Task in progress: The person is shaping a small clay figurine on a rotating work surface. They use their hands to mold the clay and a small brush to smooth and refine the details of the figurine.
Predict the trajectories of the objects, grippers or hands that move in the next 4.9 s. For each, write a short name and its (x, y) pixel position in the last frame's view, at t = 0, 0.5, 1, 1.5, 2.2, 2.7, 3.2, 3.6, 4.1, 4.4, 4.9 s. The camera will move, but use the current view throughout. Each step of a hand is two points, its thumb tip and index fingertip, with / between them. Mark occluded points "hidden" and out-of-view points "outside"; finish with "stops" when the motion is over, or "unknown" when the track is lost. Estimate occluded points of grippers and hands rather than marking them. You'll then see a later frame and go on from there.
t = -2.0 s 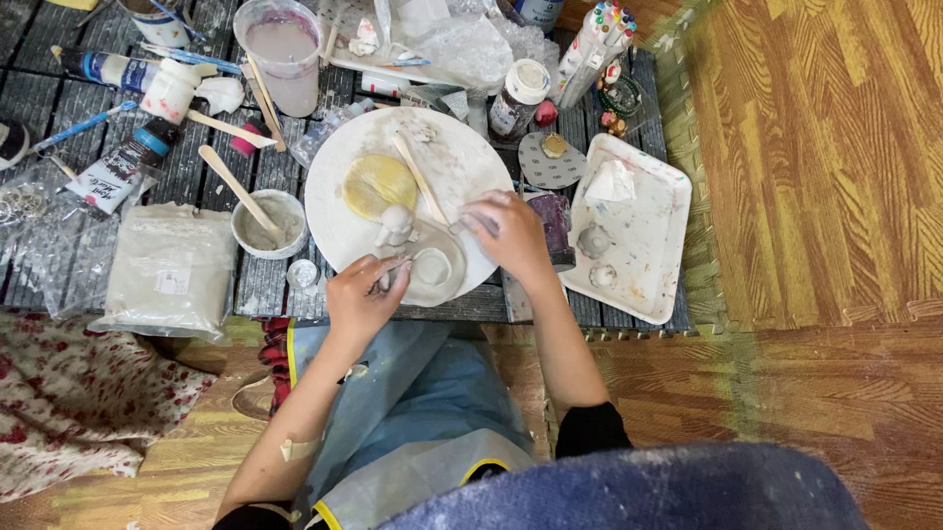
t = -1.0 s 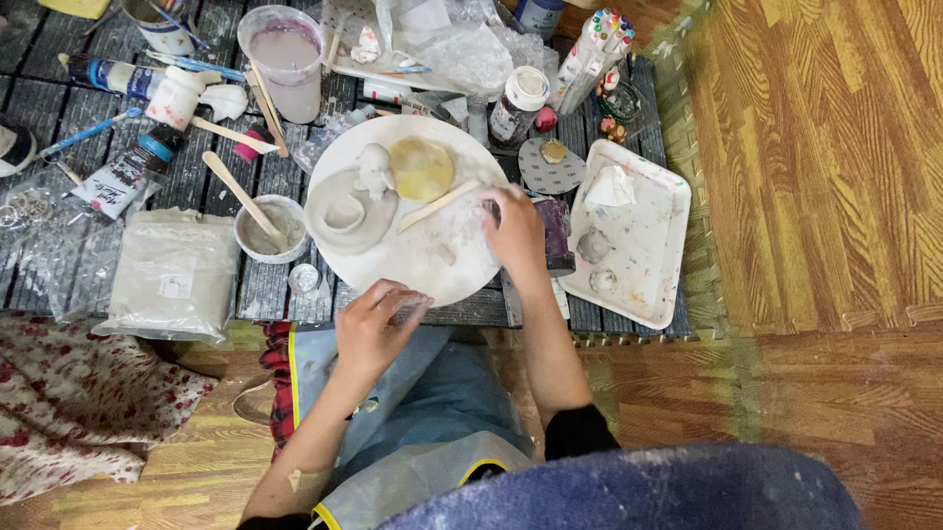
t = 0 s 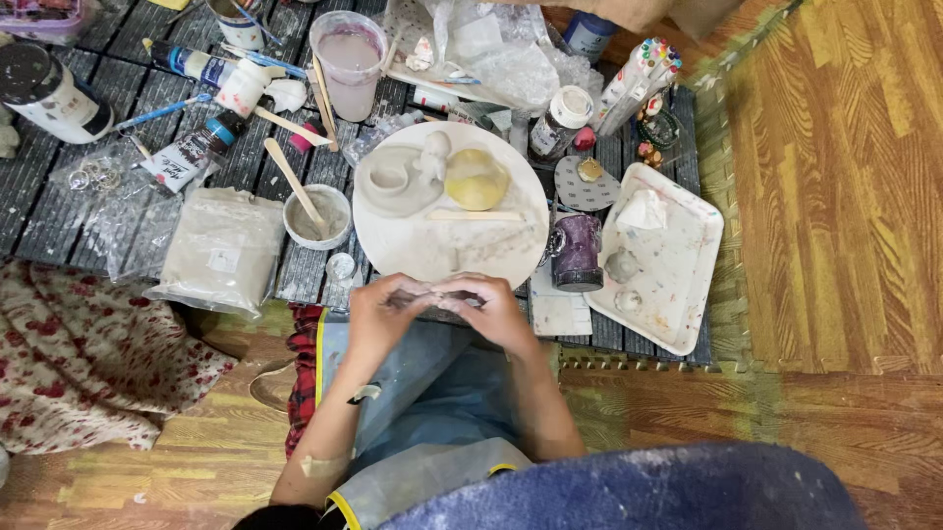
clay figurine on an oval base: (404, 175) (404, 175) (404, 175) (404, 175) (396, 224) (410, 229) (421, 248) (412, 243) (408, 228) (408, 233) (412, 242)
small clay ring: (387, 178) (387, 178) (387, 178) (387, 178) (387, 178) (387, 178) (387, 178) (387, 178) (406, 242) stops
thin blue paintbrush: hidden hidden hidden hidden hidden hidden (371, 62) (401, 36) (525, 201) (491, 242) (497, 257)
left hand: (432, 297)/(425, 287) (454, 270)/(444, 259) (458, 282)/(449, 261) (464, 292)/(463, 271) (400, 277)/(388, 243) (407, 279)/(373, 244) (435, 297)/(403, 263) (431, 295)/(412, 266) (424, 267)/(407, 247) (422, 261)/(406, 252) (419, 255)/(405, 249)
right hand: (446, 303)/(438, 288) (464, 271)/(464, 250) (462, 282)/(459, 256) (477, 280)/(470, 264) (503, 227)/(493, 202) (445, 133)/(442, 113) (375, 35)/(378, 35) (419, 22)/(429, 30) (567, 241)/(538, 234) (531, 281)/(514, 261) (535, 266)/(525, 261)

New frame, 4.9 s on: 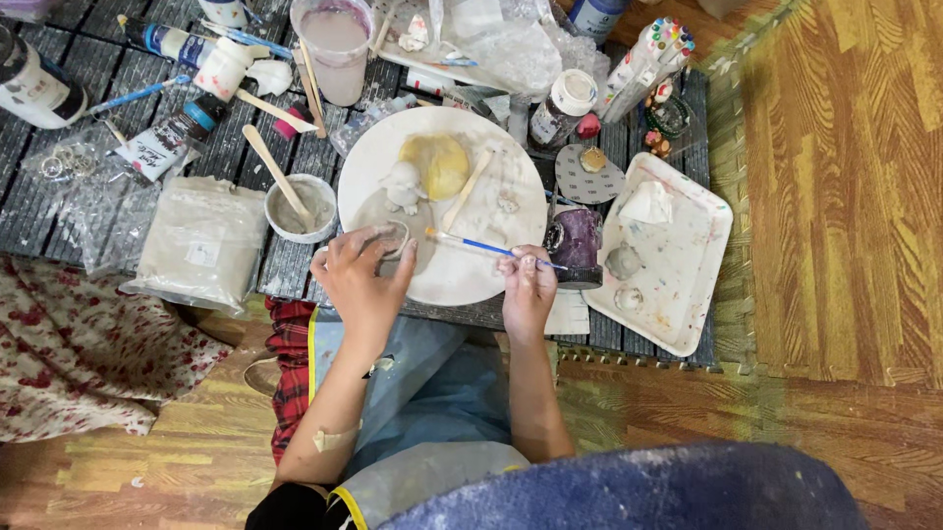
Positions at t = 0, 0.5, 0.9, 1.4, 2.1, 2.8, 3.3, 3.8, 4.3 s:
small clay ring: (390, 238) (384, 239) (372, 235) (367, 238) (372, 236) (382, 242) (379, 250) (284, 301) (266, 320)
thin blue paintbrush: (491, 249) (492, 248) (471, 247) (468, 243) (462, 265) (464, 300) (484, 259) (493, 250) (519, 260)
left hand: (410, 245)/(396, 238) (382, 238)/(379, 235) (366, 242)/(367, 239) (359, 246)/(363, 243) (366, 248)/(368, 246) (373, 258)/(375, 257) (371, 265)/(373, 262) (299, 315)/(303, 312) (290, 324)/(293, 323)
right hand: (529, 259)/(519, 253) (509, 252)/(504, 247) (491, 244)/(474, 252) (492, 232)/(478, 249) (488, 253)/(476, 272) (466, 306)/(458, 310) (519, 245)/(494, 260) (511, 256)/(504, 246) (532, 273)/(529, 266)

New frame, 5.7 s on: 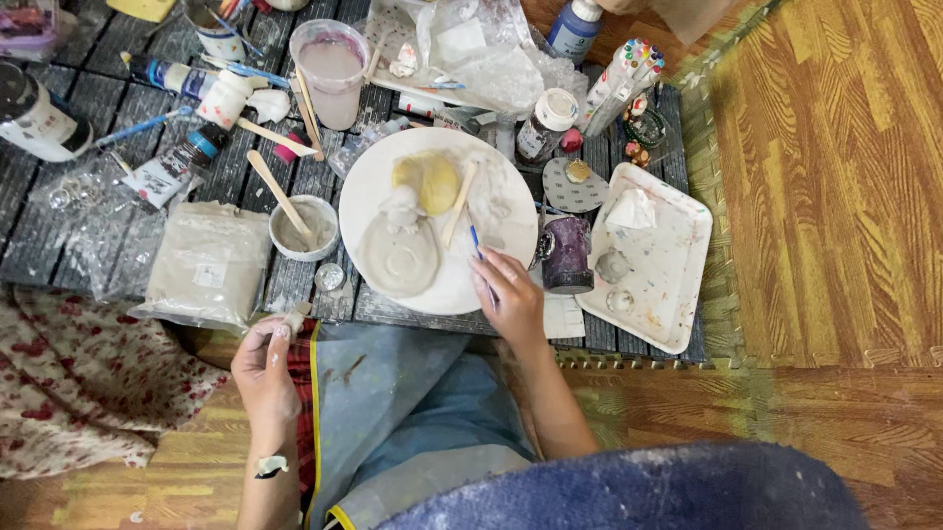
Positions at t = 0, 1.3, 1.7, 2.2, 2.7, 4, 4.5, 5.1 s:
small clay ring: (295, 318) (272, 314) (251, 311) (287, 296) (400, 333) (420, 336) stops
thin blue paintbrush: (480, 258) (495, 223) stops
small clear spray bottle: (362, 143) (362, 143) (377, 148) (405, 78) (470, 184) (461, 268) (462, 262) (469, 249)
left hand: (285, 328)/(293, 327) (261, 321)/(266, 320) (248, 310)/(254, 307) (279, 306)/(283, 303) (390, 337)/(392, 341) (413, 344)/(413, 338) stops
right hand: (479, 280)/(473, 261) (417, 130)/(405, 123) (415, 140)/(406, 127) (428, 82)/(427, 56) (474, 171)/(489, 134) (487, 289)/(435, 284) (473, 273)/(436, 265) (475, 260)/(448, 247)

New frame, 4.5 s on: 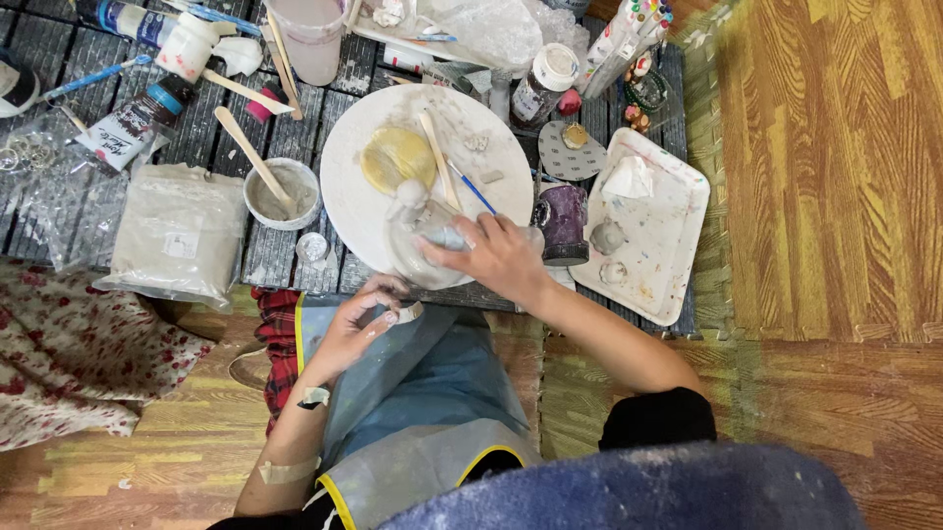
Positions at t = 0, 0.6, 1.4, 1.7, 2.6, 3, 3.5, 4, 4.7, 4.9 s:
small clay ring: (407, 311) (406, 310) (394, 302) (386, 289) (379, 303) stops
thin blue paintbrush: (476, 193) (476, 193) (476, 193) (476, 193) (476, 193) (476, 193) (476, 193) (476, 193) (532, 230) (484, 244)
small clear spray bottle: (449, 236) (457, 221) (542, 185) (512, 207) (442, 226) (439, 227) (563, 78) (527, 102) stops
left hand: (400, 318)/(400, 312) (398, 318)/(398, 311) (389, 309)/(389, 306) (375, 297)/(375, 294) (368, 308)/(373, 306) (365, 311)/(371, 312) (369, 312)/(372, 313) (375, 310)/(380, 308) (365, 314)/(372, 311) (369, 313)/(375, 311)
right hand: (461, 245)/(421, 237) (464, 231)/(434, 217) (510, 202)/(561, 156) (486, 216)/(492, 185) (455, 252)/(404, 231) (450, 257)/(404, 240) (518, 102)/(554, 48) (534, 186)/(549, 159) (542, 251)/(549, 258) (512, 248)/(526, 239)

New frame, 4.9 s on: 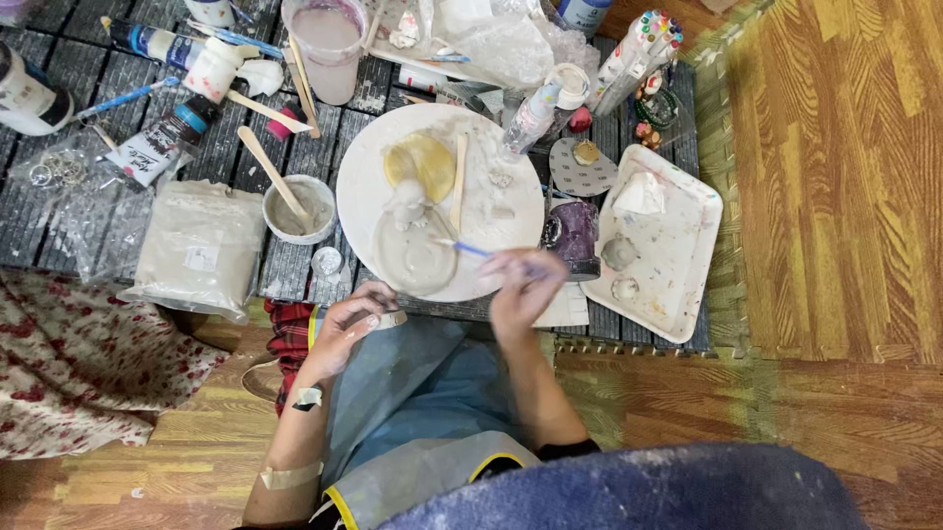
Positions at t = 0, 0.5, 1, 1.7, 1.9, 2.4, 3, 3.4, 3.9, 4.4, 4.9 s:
small clay ring: (389, 318) (390, 319) (388, 320) (389, 319) (387, 320) (387, 319) (380, 324) (373, 322) (362, 305) stops
thin blue paintbrush: (483, 253) (434, 282) (458, 280) (455, 270) (439, 286) (463, 257) (476, 271) (485, 263) (475, 290) stops
left hand: (376, 322)/(383, 321) (376, 324)/(382, 322) (376, 324)/(382, 324) (378, 325)/(382, 324) (375, 324)/(380, 322) (373, 323)/(379, 322) (365, 324)/(374, 328) (360, 325)/(369, 326) (340, 314)/(354, 308) stops
right hand: (517, 260)/(530, 251) (457, 308)/(457, 307) (502, 299)/(494, 283) (486, 294)/(473, 278) (458, 308)/(448, 302) (496, 265)/(485, 256) (525, 260)/(511, 254) (526, 246)/(516, 239) (505, 300)/(491, 290) (502, 292)/(493, 281) (521, 289)/(506, 280)

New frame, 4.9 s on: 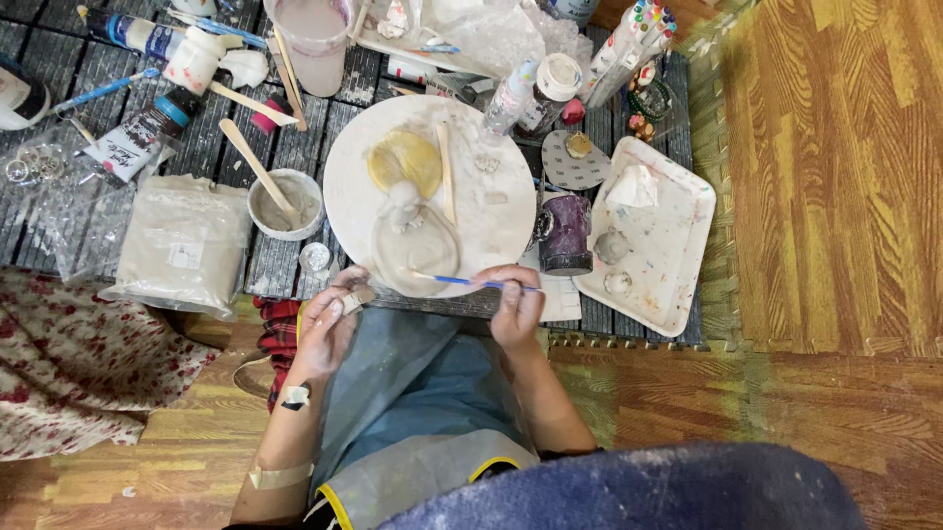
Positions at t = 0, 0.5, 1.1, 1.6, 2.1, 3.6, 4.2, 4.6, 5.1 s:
small clay ring: (357, 297) (357, 300) (357, 302) (355, 302) (357, 303) (424, 269) (426, 262) stops
thin blue paintbrush: (471, 281) (472, 252) (496, 270) (478, 256) (499, 260) (481, 202) stops
left hand: (339, 306)/(351, 298) (338, 308)/(352, 301) (339, 308)/(352, 302) (338, 308)/(352, 304) (340, 306)/(355, 305) (426, 300)/(421, 278) (436, 282)/(414, 248) (421, 290)/(396, 258) (422, 286)/(405, 265)
right hand: (516, 284)/(501, 274) (509, 252)/(501, 241) (536, 249)/(521, 244) (522, 262)/(504, 251) (537, 233)/(522, 231) (451, 283)/(442, 264) (452, 261)/(444, 240) (453, 255)/(456, 237) (447, 252)/(448, 235)

